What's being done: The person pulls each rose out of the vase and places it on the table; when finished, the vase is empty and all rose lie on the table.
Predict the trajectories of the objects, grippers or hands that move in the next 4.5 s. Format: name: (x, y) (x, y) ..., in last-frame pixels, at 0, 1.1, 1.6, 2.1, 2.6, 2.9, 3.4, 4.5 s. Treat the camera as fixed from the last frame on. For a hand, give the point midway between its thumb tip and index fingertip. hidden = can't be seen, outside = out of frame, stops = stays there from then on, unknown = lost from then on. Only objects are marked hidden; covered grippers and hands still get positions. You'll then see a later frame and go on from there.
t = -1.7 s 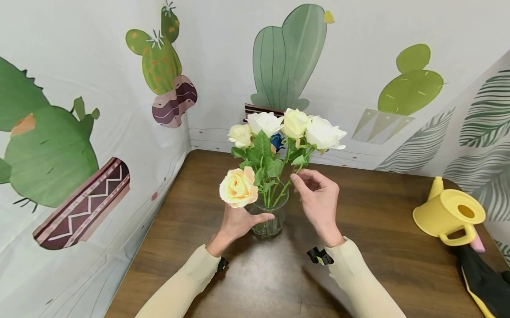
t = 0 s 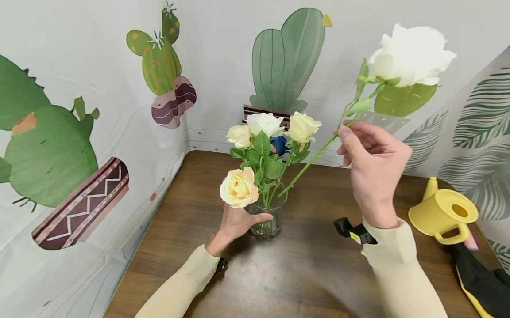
white rose: (411, 57) (405, 111) (384, 156) (377, 176) (376, 180) (375, 180) (367, 177) (367, 177)
right hand: (345, 128) (390, 159) (380, 190) (383, 205) (381, 211) (380, 212) (376, 207) (300, 174)

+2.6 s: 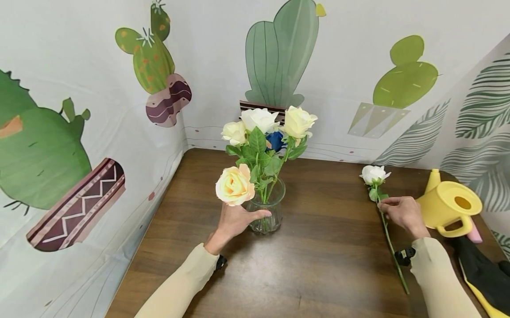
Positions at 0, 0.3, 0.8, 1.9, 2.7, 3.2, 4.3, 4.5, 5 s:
white rose: (374, 175) (372, 175) (363, 172) stops
pale yellow rose: (299, 122) (299, 122) (299, 122) (299, 122) (293, 119) (292, 118) (338, 92) (347, 88) (395, 77)
right hand: (382, 205) (381, 206) (377, 202) (298, 170) (280, 159) (279, 159) (307, 143) (313, 141) (338, 135)

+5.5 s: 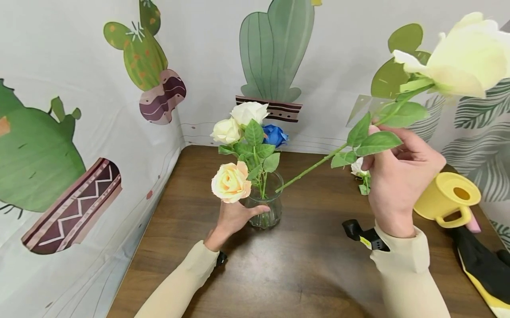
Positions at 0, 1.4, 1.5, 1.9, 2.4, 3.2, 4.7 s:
pale yellow rose: (470, 58) (379, 118) (374, 125) (354, 147) (344, 164) (344, 172) (342, 171)
right hand: (372, 124) (377, 168) (375, 170) (364, 182) (359, 194) (360, 202) (314, 193)

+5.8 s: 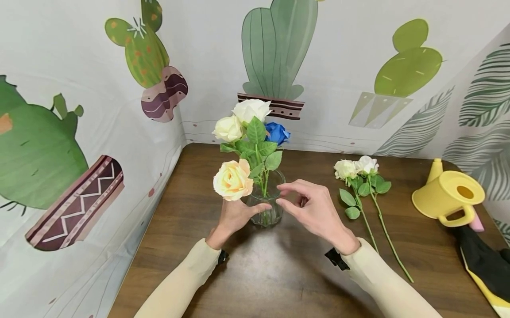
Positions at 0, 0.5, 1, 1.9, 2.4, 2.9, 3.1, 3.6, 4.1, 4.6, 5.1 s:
peach rose: (233, 179) (233, 179) (232, 177) (244, 162) (294, 134) (389, 117) (407, 121) (391, 129) (376, 137) (370, 154) (363, 163)
left hand: (258, 186) (262, 190) (261, 188) (264, 191) stops
right hand: (279, 197) (257, 186) (252, 179) (256, 170) (285, 144) (354, 117) (368, 119) (365, 153) (362, 162) (368, 180) (363, 185)

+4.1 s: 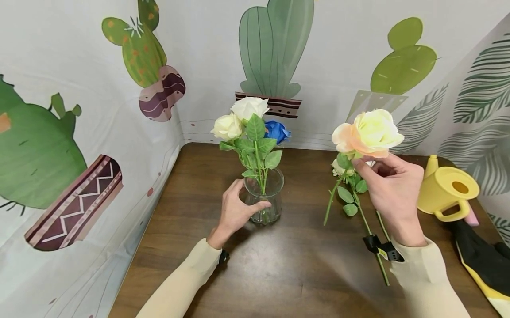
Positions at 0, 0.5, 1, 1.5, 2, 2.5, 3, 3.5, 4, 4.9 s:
peach rose: (372, 134) (366, 151) (360, 160) (353, 170) (362, 180) (368, 183) (372, 178) (368, 171) (358, 166) (329, 168)
right hand: (359, 159) (365, 176) (360, 182) (357, 193) (369, 199) (375, 202) (381, 197) (377, 190) (365, 186) (336, 185)

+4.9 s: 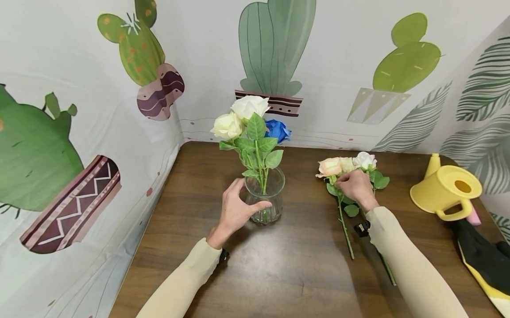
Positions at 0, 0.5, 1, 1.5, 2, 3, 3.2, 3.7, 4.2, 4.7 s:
large white rose: (250, 107) (250, 107) (250, 107) (250, 107) (248, 106) (250, 103) (253, 98) (284, 72) (340, 54) (399, 41)
right hand: (337, 184) (338, 185) (334, 165) (292, 161) (263, 156) (264, 154) (267, 150) (282, 137) (316, 129) (347, 123)

